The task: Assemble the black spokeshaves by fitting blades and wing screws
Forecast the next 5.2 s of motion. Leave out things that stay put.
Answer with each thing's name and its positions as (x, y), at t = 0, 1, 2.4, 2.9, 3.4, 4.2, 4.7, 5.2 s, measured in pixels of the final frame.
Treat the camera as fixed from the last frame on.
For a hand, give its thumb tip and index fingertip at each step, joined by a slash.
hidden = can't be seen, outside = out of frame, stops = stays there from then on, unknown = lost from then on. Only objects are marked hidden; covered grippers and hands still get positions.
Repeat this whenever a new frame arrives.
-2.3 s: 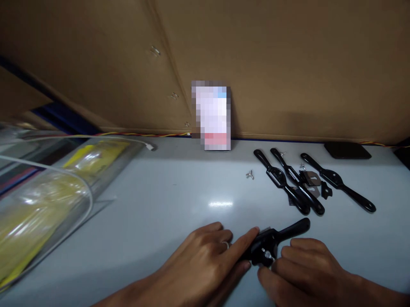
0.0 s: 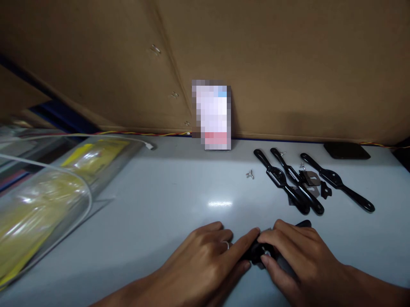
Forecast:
black spokeshave body: (256, 248) (257, 245) (244, 209) (237, 193) (239, 188) (241, 197) stops
slotted steel blade: hidden hidden (246, 215) (264, 208) (271, 209) stops
black cap plate: (257, 255) (257, 254) hidden (261, 244) (269, 241) stops
silver wing screw: (266, 253) hidden hidden hidden (286, 234) stops
left hand: (246, 256)/(261, 232) (246, 256)/(261, 231) (233, 220)/(227, 229) (223, 199)/(213, 205) (226, 197)/(234, 186) (223, 204)/(239, 205) (229, 207)/(247, 197) (238, 214)/(245, 197)
right hand: (268, 250)/(257, 250) (265, 253)/(266, 269) (258, 258)/(242, 235) (264, 239)/(259, 222) (298, 171)/(303, 191) (301, 196)/(319, 222) (300, 199)/(307, 213) (300, 191)/(302, 202)

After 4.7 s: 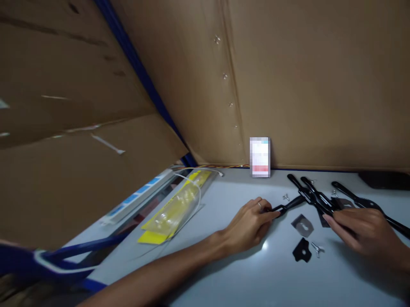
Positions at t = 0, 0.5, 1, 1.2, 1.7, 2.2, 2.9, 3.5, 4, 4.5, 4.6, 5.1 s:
black spokeshave body: (280, 210) (278, 211) (278, 210) (278, 210) (279, 218) (288, 243) (290, 243) (294, 253) (293, 252) (293, 253) (293, 253) (296, 263)
slotted steel blade: (302, 225) (302, 225) (299, 223) (307, 215) (312, 205) stops
black cap plate: (302, 251) (302, 251) (299, 249) (305, 235) (315, 219) (323, 220) (309, 218) (310, 227) (309, 220) (310, 215) (309, 217) (305, 216)
left hand: (268, 221)/(282, 215) (275, 227)/(280, 214) (268, 222)/(281, 213) (264, 221)/(279, 215) (262, 221)/(277, 213) (271, 240)/(285, 231) (272, 242)/(286, 238) (282, 250)/(272, 259) (279, 250)/(273, 258) (278, 248)/(271, 259) (278, 248)/(271, 260) (281, 269)/(275, 278)
right hand: (327, 218)/(338, 235) (326, 211)/(332, 224) (298, 260)/(291, 249) (311, 243)/(300, 235) (328, 230)/(319, 232) (325, 225)/(314, 216) (318, 222)/(311, 220) (314, 231)/(312, 230) (316, 224)/(317, 231) (318, 217)/(316, 223) (317, 218)/(315, 225) (321, 215)/(310, 210)

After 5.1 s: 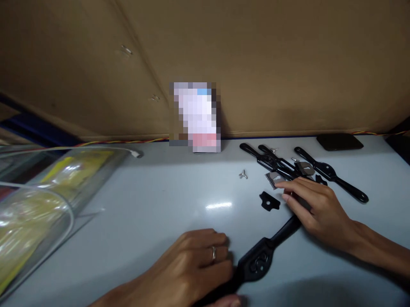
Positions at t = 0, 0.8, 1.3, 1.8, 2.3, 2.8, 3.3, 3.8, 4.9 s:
black spokeshave body: (258, 260) (270, 281) (263, 283) (258, 265) (258, 255) (258, 256) (259, 256) (264, 256) (267, 261)
slotted steel blade: (275, 179) (275, 179) (275, 179) (273, 192) (278, 203) (279, 200) (282, 199) (276, 233) (266, 250)
left hand: (236, 284)/(229, 292) (235, 282)/(281, 270) (243, 292)/(276, 260) (242, 268)/(243, 266) (239, 259)/(246, 251) (239, 258)/(248, 255) (238, 257)/(248, 253) (232, 259)/(249, 256) (232, 260)/(252, 252)
right hand: (286, 192)/(275, 187) (292, 186)/(281, 190) (281, 229)/(263, 233) (286, 197)/(271, 195) (275, 211)/(288, 198) (283, 205)/(281, 195) (286, 203)/(279, 193) (279, 216)/(279, 223) (272, 232)/(268, 247)

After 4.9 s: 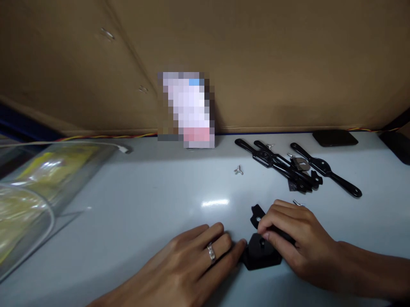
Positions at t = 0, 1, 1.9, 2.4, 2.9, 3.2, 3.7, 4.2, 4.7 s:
slotted steel blade: (261, 246) (261, 248) (269, 239) stops
black cap plate: (258, 216) (258, 216) (258, 216) (261, 221) (273, 214) (260, 241) (260, 249) stops
silver wing screw: (298, 203) (298, 203) (298, 203) (298, 203) (298, 203) (298, 203) (298, 205) (297, 206) (283, 202)
right hand: (267, 227)/(262, 242) (265, 232)/(259, 244) (284, 205)/(259, 202) (273, 216)/(264, 210) (274, 211)/(273, 216) (265, 232)/(271, 246) (280, 208)/(276, 218) (309, 201)/(300, 206) (292, 205)/(283, 211)

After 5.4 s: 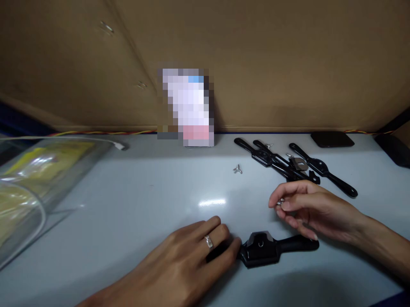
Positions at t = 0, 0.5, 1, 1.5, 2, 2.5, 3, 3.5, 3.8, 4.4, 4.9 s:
silver wing screw: (281, 204) (272, 220) (262, 234) (259, 240) (257, 239) (257, 239) (257, 239) (258, 239) stops
right hand: (278, 208)/(270, 207) (264, 226)/(272, 229) (259, 235)/(262, 242) (256, 239)/(259, 248) (258, 237)/(257, 249) (262, 235)/(265, 252) (258, 238)/(257, 247) (264, 229)/(268, 248) (265, 227)/(265, 246) (259, 239)/(255, 249) (250, 241)/(267, 247)

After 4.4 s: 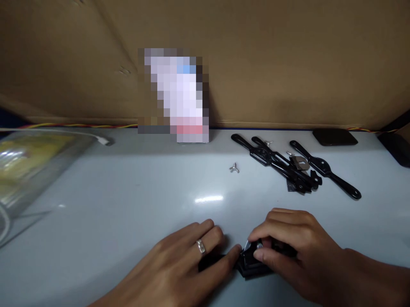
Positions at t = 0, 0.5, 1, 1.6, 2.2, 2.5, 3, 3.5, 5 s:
left hand: (214, 258)/(242, 250) (212, 263)/(242, 254) (204, 261)/(243, 254) (207, 262)/(242, 255) (206, 260)/(242, 255) (206, 262)/(242, 253) (210, 262)/(243, 255) (209, 262)/(244, 252) (216, 263)/(241, 262)
right hand: (257, 247)/(252, 258) (247, 252)/(266, 255) (252, 261)/(278, 249) (261, 245)/(267, 255) (265, 241)/(256, 256) (260, 241)/(255, 257) (263, 248)/(277, 270) (264, 234)/(270, 241) (260, 250)/(249, 265)

